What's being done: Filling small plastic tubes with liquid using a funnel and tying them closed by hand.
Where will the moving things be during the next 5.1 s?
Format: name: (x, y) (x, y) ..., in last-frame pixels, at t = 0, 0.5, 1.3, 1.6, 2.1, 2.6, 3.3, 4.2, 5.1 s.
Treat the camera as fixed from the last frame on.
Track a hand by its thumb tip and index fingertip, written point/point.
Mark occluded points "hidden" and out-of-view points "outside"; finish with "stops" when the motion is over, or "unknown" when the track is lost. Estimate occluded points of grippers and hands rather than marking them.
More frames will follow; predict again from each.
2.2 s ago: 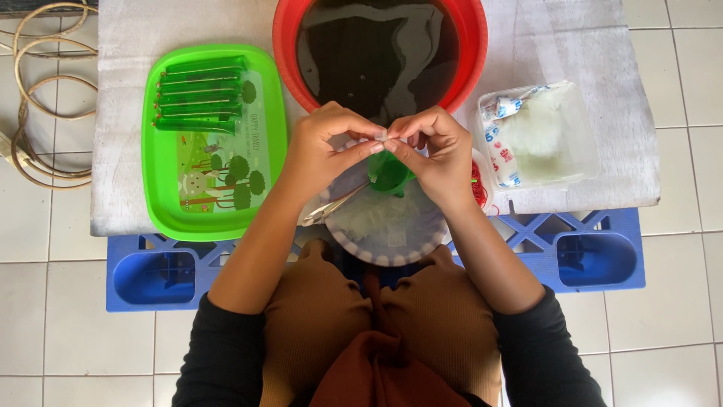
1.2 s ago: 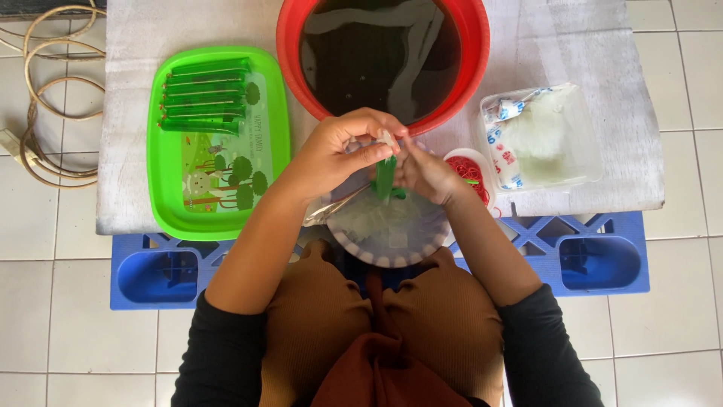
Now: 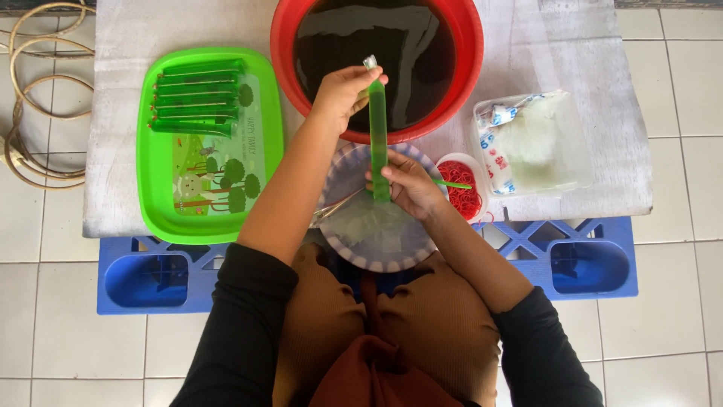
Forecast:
plastic tube of green liquid: (378, 136) (373, 143) (379, 155) (383, 157) (386, 164) (391, 165) (400, 163) (376, 176) (390, 175)
left hand: (381, 71)/(381, 71) (372, 83)/(371, 94) (379, 82)/(382, 94) (386, 88)/(390, 96) (388, 95)/(394, 103) (404, 102)/(410, 107) (405, 106)/(406, 114) (385, 117)/(390, 113) (405, 122)/(402, 124)
right hand: (381, 170)/(371, 153) (374, 185)/(385, 165) (385, 153)/(365, 166) (391, 142)/(371, 159) (399, 139)/(368, 154) (398, 137)/(381, 148) (412, 119)/(401, 124) (386, 117)/(382, 126) (474, 175)/(473, 170)

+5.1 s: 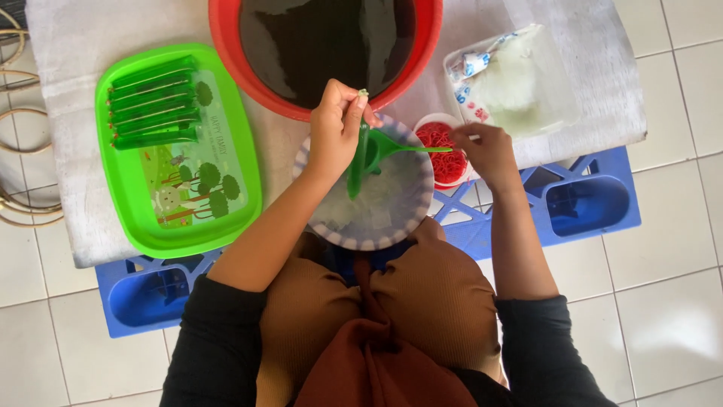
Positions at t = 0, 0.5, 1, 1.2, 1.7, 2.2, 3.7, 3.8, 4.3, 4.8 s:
plastic tube of green liquid: (358, 156) (389, 171) (384, 166) (387, 160) (346, 172) (336, 166) (333, 162) (331, 163) (335, 165) (339, 156)
red rubber band: hidden hidden (454, 153) (454, 149) (379, 102) (330, 73) (351, 103) (351, 100) (353, 101) (362, 103)
left hand: (362, 96)/(361, 99) (405, 126)/(403, 128) (397, 119)/(396, 122) (404, 124)/(403, 127) (366, 114)/(364, 119) (343, 99)/(346, 105) (340, 98)/(343, 100) (341, 98)/(344, 100) (349, 99)/(348, 101) (340, 99)/(341, 100)
right hand: (453, 136)/(452, 132) (457, 152)/(453, 155) (454, 157)/(455, 152) (459, 149)/(460, 145) (389, 97)/(390, 90) (350, 90)/(347, 80) (351, 105)/(351, 97) (358, 97)/(360, 92) (353, 99)/(359, 97) (387, 93)/(383, 87)

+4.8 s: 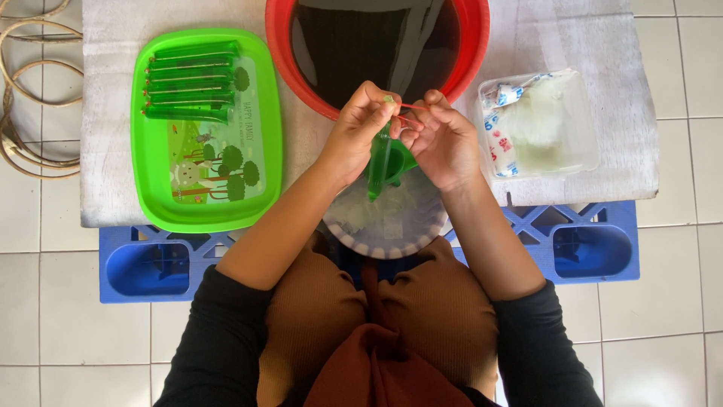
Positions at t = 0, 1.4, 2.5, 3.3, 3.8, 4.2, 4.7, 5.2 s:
plastic tube of green liquid: (380, 158) (559, 124) (388, 161) (364, 165) (363, 147) (370, 145) (367, 154) (368, 158)
red rubber band: (410, 112) (449, 111) (404, 125) (357, 130) (368, 115) (372, 114) (368, 129) (367, 147)
left hand: (392, 104)/(392, 105) (449, 103)/(446, 96) (402, 128)/(400, 129) (354, 120)/(351, 127) (368, 105)/(368, 113) (347, 94)/(352, 87) (362, 133)/(363, 141) (365, 149)/(362, 150)
right hand: (435, 107)/(432, 100) (430, 200)/(410, 208) (423, 119)/(437, 76) (352, 133)/(400, 68) (368, 118)/(400, 67) (374, 118)/(396, 81) (365, 141)/(371, 110) (369, 155)/(369, 146)

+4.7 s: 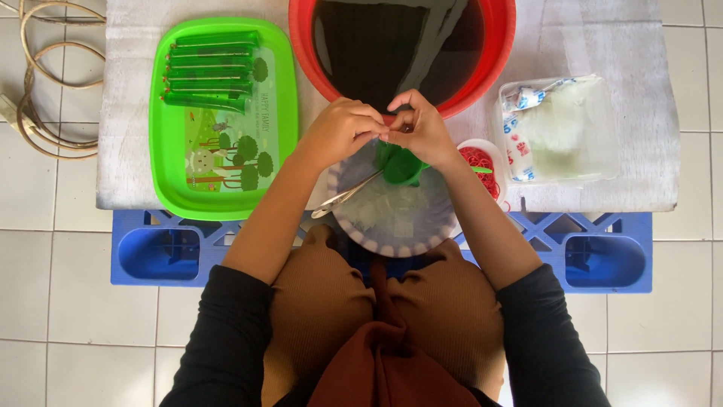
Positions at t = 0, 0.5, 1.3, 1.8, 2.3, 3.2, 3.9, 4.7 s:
plastic tube of green liquid: (384, 153) (386, 157) (386, 159) (385, 159) (385, 155) (385, 158) (388, 155) (405, 158)
red rubber band: (386, 128) (384, 146) (379, 145) (379, 143) (384, 134) (388, 136) (402, 137) (411, 137)
left hand: (380, 131)/(381, 139) (383, 147)/(380, 149) (369, 142)/(371, 147) (365, 142)/(357, 152) (377, 131)/(386, 110) (394, 142)/(390, 136) (398, 140)/(390, 140) (408, 142)/(404, 141)
right hand: (382, 139)/(390, 108) (386, 154)/(386, 144) (387, 145)/(385, 146) (393, 143)/(391, 146) (393, 138)/(391, 141) (400, 136)/(388, 134) (408, 131)/(410, 130) (415, 124)/(433, 88)

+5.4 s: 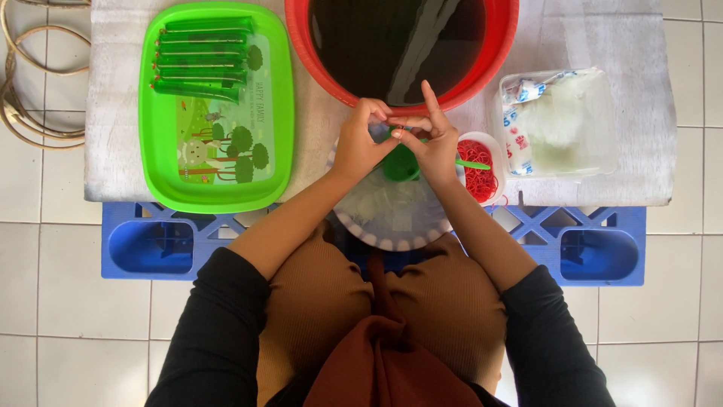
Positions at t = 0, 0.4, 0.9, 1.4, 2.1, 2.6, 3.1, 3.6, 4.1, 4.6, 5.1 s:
plastic tube of green liquid: (398, 145) (397, 145) (389, 153) (384, 152) (383, 149) (385, 147) (393, 149) (390, 153) (390, 155) (388, 149) (400, 149)
red rubber band: (398, 129) (394, 126) (390, 142) (382, 138) (379, 128) (391, 124) (394, 129) (393, 136) (393, 136) (395, 128) (409, 128)
left hand: (403, 133)/(381, 118) (402, 144)/(402, 121) (393, 133)/(391, 142) (376, 139)/(359, 148) (372, 124)/(389, 105) (387, 121)/(391, 111) (394, 138)/(396, 126) (398, 144)/(397, 137) (396, 141)/(393, 135) (394, 132)/(393, 127) (408, 132)/(404, 129)
right hand: (389, 133)/(426, 81) (385, 133)/(422, 83) (380, 148)/(401, 89) (381, 144)/(390, 124) (382, 134)/(398, 126) (390, 132)/(398, 117) (402, 124)/(394, 118) (393, 133)/(390, 133) (394, 134)/(392, 135) (402, 131)/(405, 125) (413, 121)/(417, 90)

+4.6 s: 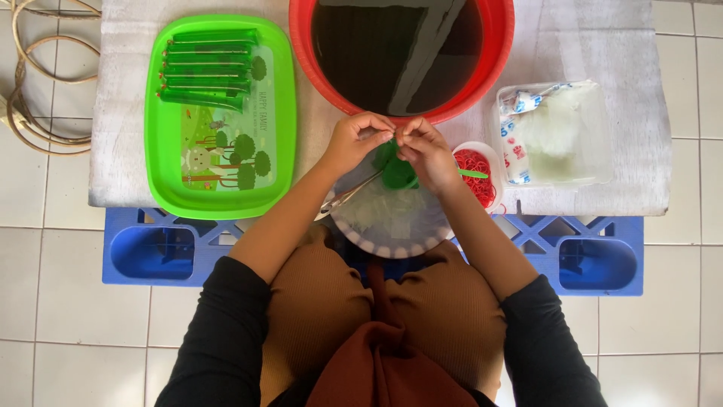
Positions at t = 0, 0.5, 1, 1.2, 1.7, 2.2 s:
plastic tube of green liquid: (389, 154) (400, 154) (398, 149) (397, 152) (394, 150) (353, 132)
red rubber band: (395, 133) (408, 134) (403, 135) (401, 136) (398, 136) (343, 94)
left hand: (394, 137)/(393, 132) (408, 137)/(404, 134) (409, 145)/(390, 123) (409, 144)/(391, 125) (411, 151)/(405, 127) (351, 106)/(347, 87)
right hand: (402, 136)/(404, 130) (413, 127)/(416, 96) (406, 131)/(414, 102) (396, 144)/(400, 113) (406, 140)/(404, 137) (368, 137)/(374, 119)

